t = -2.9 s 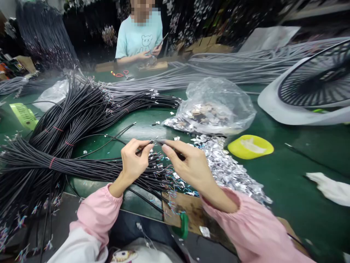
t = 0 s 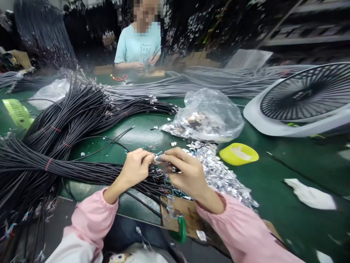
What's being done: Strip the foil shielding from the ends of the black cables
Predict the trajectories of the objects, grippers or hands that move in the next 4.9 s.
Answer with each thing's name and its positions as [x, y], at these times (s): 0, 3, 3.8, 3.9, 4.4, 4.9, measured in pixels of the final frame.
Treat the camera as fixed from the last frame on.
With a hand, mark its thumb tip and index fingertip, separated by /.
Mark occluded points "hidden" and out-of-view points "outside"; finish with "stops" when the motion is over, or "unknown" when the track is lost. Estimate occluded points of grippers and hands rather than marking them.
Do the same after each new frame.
small dark thread snips: [172, 166] [171, 171] [181, 147] [180, 153] [182, 154] [178, 164]
black cable: [115, 142] [116, 151] [116, 139] [117, 140] [119, 137] [121, 139]
left hand: [152, 154]/[153, 166] [159, 173]/[159, 172] [156, 155]/[153, 157] [154, 155]/[154, 158] [148, 155]/[149, 158] [146, 158]/[150, 159]
right hand: [165, 158]/[157, 161] [155, 166]/[163, 174] [167, 146]/[168, 159] [165, 148]/[170, 163] [169, 151]/[164, 138] [165, 155]/[153, 160]

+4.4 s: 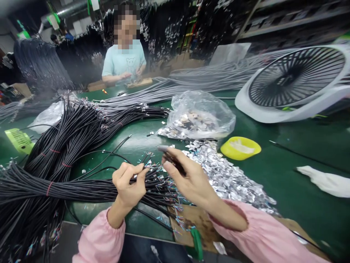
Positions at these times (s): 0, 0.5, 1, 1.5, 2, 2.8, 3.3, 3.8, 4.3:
small dark thread snips: [174, 162] [172, 174] [175, 171] [175, 167] [168, 156] [176, 156] [189, 150] [181, 163] [174, 173]
black cable: [113, 153] [115, 154] [115, 154] [115, 153] [116, 153] [120, 154] [116, 155] [118, 156] [118, 156]
left hand: [144, 167]/[144, 170] [143, 170]/[147, 171] [145, 166]/[146, 166] [151, 167]/[152, 172] [151, 164]/[150, 166] [154, 168]/[155, 175] [149, 163]/[152, 175] stops
right hand: [162, 161]/[156, 148] [157, 166]/[149, 172] [161, 163]/[154, 166] [158, 161]/[160, 165] [155, 162]/[158, 162] [159, 161]/[162, 165] [170, 145]/[176, 143] [160, 159]/[161, 154] [166, 166]/[154, 159]

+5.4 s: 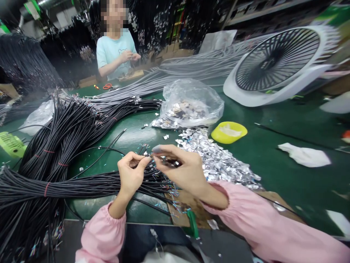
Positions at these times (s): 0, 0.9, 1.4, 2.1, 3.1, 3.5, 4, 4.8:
small dark thread snips: [170, 160] [176, 150] [171, 148] [177, 148] [168, 160] [170, 160] [171, 160] [170, 156]
left hand: [149, 157]/[147, 162] [154, 161]/[152, 166] [148, 161]/[147, 165] [146, 156]/[148, 166] [138, 160]/[140, 163] [139, 160]/[141, 164] [142, 158]/[139, 160] [146, 158]/[143, 163]
right hand: [156, 158]/[153, 150] [152, 158]/[157, 152] [149, 158]/[153, 153] [156, 156]/[153, 148] [151, 155]/[144, 160] [151, 154]/[146, 162] [154, 153]/[146, 155] [150, 157]/[151, 152]

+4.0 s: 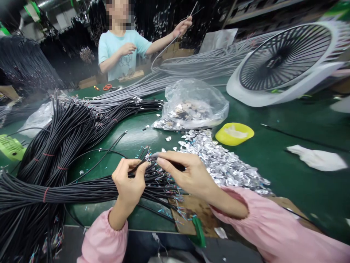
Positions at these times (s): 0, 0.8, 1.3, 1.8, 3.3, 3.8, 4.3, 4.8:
small dark thread snips: [175, 165] [174, 161] [175, 161] [176, 160] [187, 146] [177, 161] [185, 147] [180, 159]
left hand: [144, 162]/[142, 165] [148, 162]/[145, 168] [150, 164]/[147, 171] [151, 164]/[150, 172] [148, 159]/[151, 169] [149, 161]/[150, 168] stops
right hand: [157, 158]/[149, 160] [153, 162]/[153, 156] [157, 160]/[155, 153] [154, 162]/[155, 157] [160, 150]/[167, 143] [158, 160]/[157, 155] [173, 148]/[166, 146] [161, 157]/[161, 155]

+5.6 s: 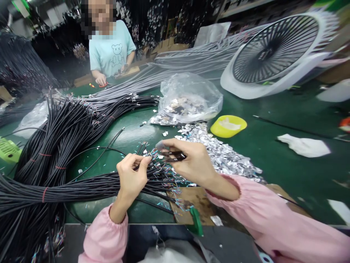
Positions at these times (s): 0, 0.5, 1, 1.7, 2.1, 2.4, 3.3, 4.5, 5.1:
small dark thread snips: [174, 156] [166, 162] [169, 161] [178, 153] [176, 153] [174, 152] [172, 153] [171, 151] [171, 147]
right hand: [169, 154]/[157, 149] [172, 158]/[153, 149] [172, 153]/[164, 150] [157, 152]/[157, 148] [155, 151]/[153, 144] [155, 150]/[154, 145] [151, 153]/[154, 142] [152, 155]/[146, 139] [151, 154]/[146, 144]

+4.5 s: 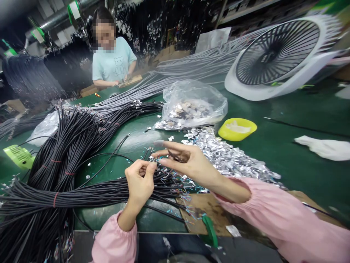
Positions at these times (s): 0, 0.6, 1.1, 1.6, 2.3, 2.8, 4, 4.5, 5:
small dark thread snips: [176, 156] [176, 151] [180, 154] [176, 155] [168, 163] [167, 159] [164, 165] [178, 159] [189, 153]
black cable: [119, 156] [120, 155] [120, 155] [120, 154] [117, 154] [119, 155] [132, 162] hidden hidden
black cable: [109, 159] [109, 159] [109, 159] [109, 159] [109, 159] [109, 159] [123, 156] [127, 153] [126, 152]
left hand: [153, 161]/[155, 170] [152, 160]/[155, 168] [153, 160]/[155, 168] [151, 159]/[153, 168] [145, 157]/[147, 166] [156, 165]/[159, 167] [125, 156]/[123, 149] [153, 155]/[156, 154] [152, 157]/[158, 166]
right hand: [158, 160]/[151, 144] [156, 158]/[151, 149] [157, 156]/[157, 149] [157, 158]/[151, 148] [160, 165]/[149, 148] [161, 160]/[151, 156] [166, 166]/[158, 168] [165, 157]/[162, 161] [169, 149]/[165, 151]

